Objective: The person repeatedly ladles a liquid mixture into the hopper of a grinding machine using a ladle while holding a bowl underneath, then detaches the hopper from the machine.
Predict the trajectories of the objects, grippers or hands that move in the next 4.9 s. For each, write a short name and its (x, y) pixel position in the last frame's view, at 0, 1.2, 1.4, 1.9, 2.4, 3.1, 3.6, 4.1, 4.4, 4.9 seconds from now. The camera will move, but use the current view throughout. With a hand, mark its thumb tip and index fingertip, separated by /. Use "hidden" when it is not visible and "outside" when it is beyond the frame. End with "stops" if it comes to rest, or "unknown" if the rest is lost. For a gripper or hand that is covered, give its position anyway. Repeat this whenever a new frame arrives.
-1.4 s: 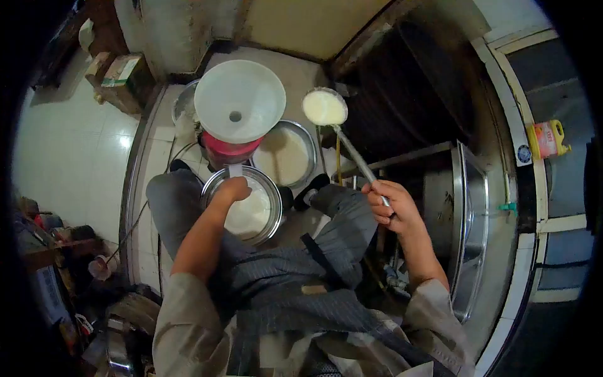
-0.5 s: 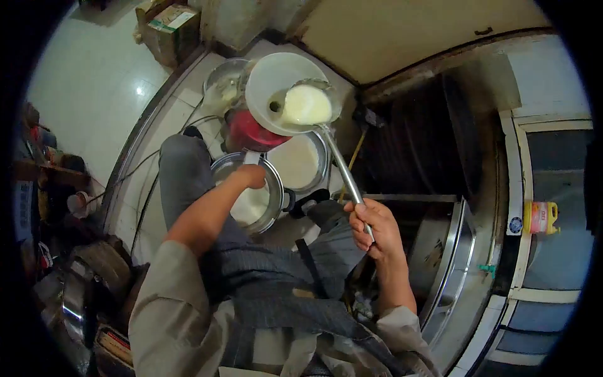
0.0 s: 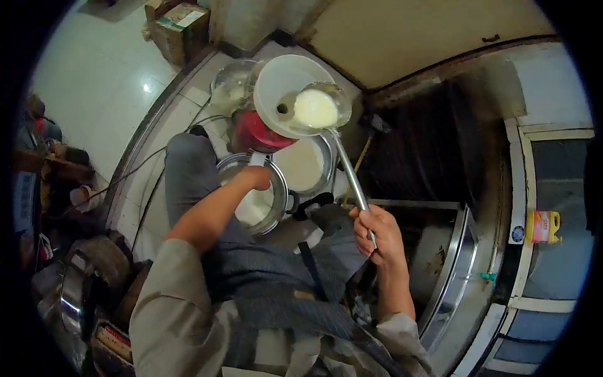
long-handled steel ladle: (334, 132) (334, 132) (334, 132) (334, 132) (333, 132) (330, 133) (361, 149) (322, 183) (307, 181) (325, 166)
left hand: (263, 183)/(262, 180) (263, 184)/(262, 182) (263, 184)/(261, 182) (263, 184)/(261, 181) (264, 185)/(260, 182) (264, 188)/(259, 184) (267, 191)/(260, 186) (277, 193)/(270, 190) (277, 193)/(269, 190) (270, 191)/(261, 188)
right hand: (364, 212)/(356, 215) (361, 214)/(353, 217) (360, 215)/(352, 216) (357, 214)/(350, 215) (352, 216)/(347, 215) (340, 227)/(342, 221) (334, 206)/(335, 207) (311, 210)/(313, 213) (303, 203)/(303, 208) (320, 201)/(319, 205)

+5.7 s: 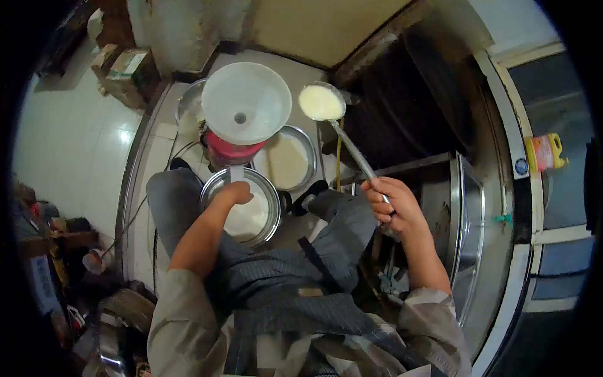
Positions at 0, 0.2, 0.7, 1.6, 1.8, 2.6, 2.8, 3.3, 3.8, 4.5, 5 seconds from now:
long-handled steel ladle: (334, 123) (318, 112) (273, 129) (279, 131) (280, 132) (282, 131) (282, 131) (284, 129) (282, 128) (289, 129) (316, 155)
right hand: (376, 179)/(368, 189) (377, 180)/(367, 190) (335, 197)/(328, 205) (335, 202)/(329, 207) (334, 203)/(329, 209) (332, 203)/(328, 207) (330, 203)/(327, 206) (328, 205)/(326, 206) (325, 208)/(324, 207) (325, 220)/(328, 212) (312, 195)/(313, 197)

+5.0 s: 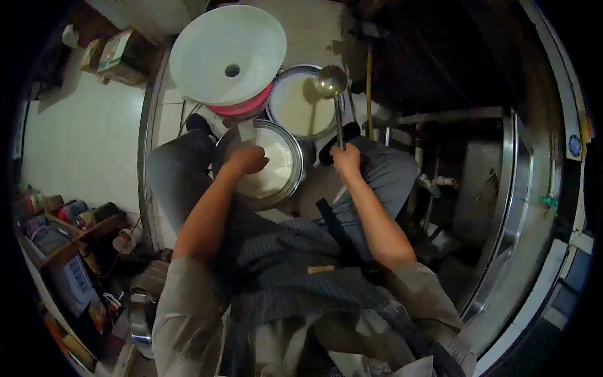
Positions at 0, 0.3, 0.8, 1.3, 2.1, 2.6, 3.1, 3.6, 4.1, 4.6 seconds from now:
long-handled steel ladle: (336, 99) (333, 119) (311, 111) (320, 100) (347, 59) (247, 78) (248, 84) (248, 90) (285, 95) (312, 102)
left hand: (265, 161)/(258, 159) (278, 163)/(271, 160) (277, 163)/(272, 159) (270, 160)/(263, 159) (266, 156)/(259, 154) (261, 157)/(258, 154) (235, 138)/(236, 136) (243, 139)/(241, 137) (249, 141)/(244, 139) (250, 143)/(246, 142)
right hand: (334, 147)/(336, 149) (329, 151)/(335, 153) (315, 140)/(317, 146) (328, 145)/(330, 151) (417, 157)/(404, 169) (347, 176)/(336, 187) unknown

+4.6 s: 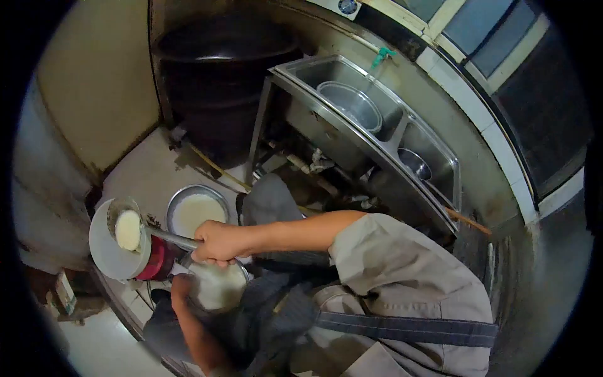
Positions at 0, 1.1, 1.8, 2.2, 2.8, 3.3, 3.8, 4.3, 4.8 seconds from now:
long-handled steel ladle: (148, 230) (140, 236) (120, 238) (126, 234) (175, 187) (217, 211) (203, 225) (191, 206) (177, 194)
left hand: (188, 276)/(188, 279) (195, 276)/(192, 279) (194, 276)/(192, 278) (194, 275)/(192, 280) (200, 276)/(199, 280) stops
right hand: (197, 259)/(208, 258) (193, 257)/(203, 257) (192, 264)/(201, 261) (203, 260)/(204, 252) (219, 224)/(221, 222) (240, 230)/(243, 225) (227, 236)/(230, 238) (221, 223)/(225, 224) (219, 199)/(224, 207)

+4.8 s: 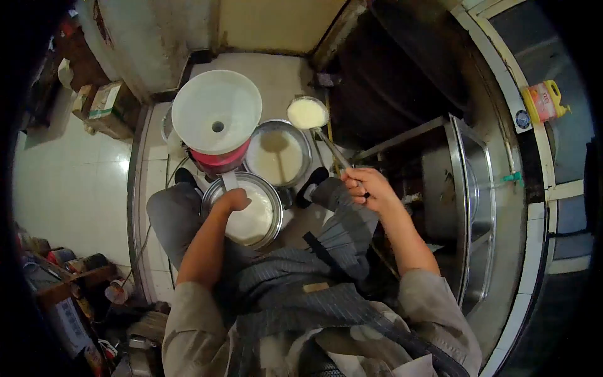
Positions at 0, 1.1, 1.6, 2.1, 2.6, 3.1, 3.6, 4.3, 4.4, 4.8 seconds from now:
long-handled steel ladle: (318, 131) (245, 127) (250, 128) (256, 130) (254, 129) (259, 134) (257, 121) stops
left hand: (249, 202)/(241, 201) (245, 201)/(243, 199) (244, 201)/(243, 199) (234, 189)/(228, 188) (228, 188)/(223, 185) (230, 188)/(225, 187) (232, 187)/(225, 189) (235, 191)/(228, 191) (236, 192)/(228, 192) (239, 194)/(231, 195)
right hand: (350, 170)/(346, 179) (314, 184)/(312, 194) (319, 188)/(317, 197) (319, 191)/(316, 197) (316, 192)/(314, 198) (316, 191)/(312, 197) (314, 190)/(314, 194) (311, 193)/(317, 198) (310, 196)/(316, 199) (314, 204)/(318, 196)

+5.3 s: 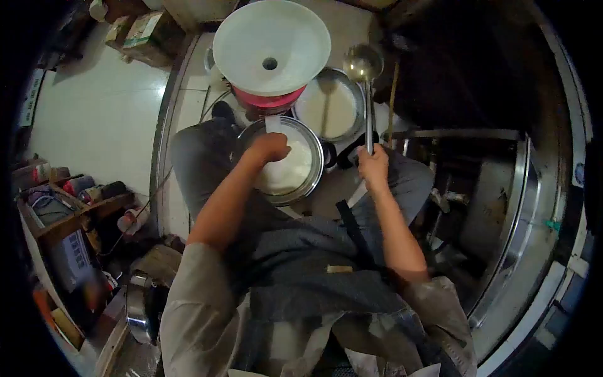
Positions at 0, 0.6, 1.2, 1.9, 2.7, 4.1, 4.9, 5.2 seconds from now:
long-handled steel ladle: (367, 85) (346, 118) (333, 110) (382, 98) (305, 79) (307, 82) stops
right hand: (360, 146)/(363, 147) (342, 151)/(344, 155) (335, 147)/(334, 152) (407, 163)/(403, 173) (382, 189)/(369, 197) (372, 188)/(366, 194) stops

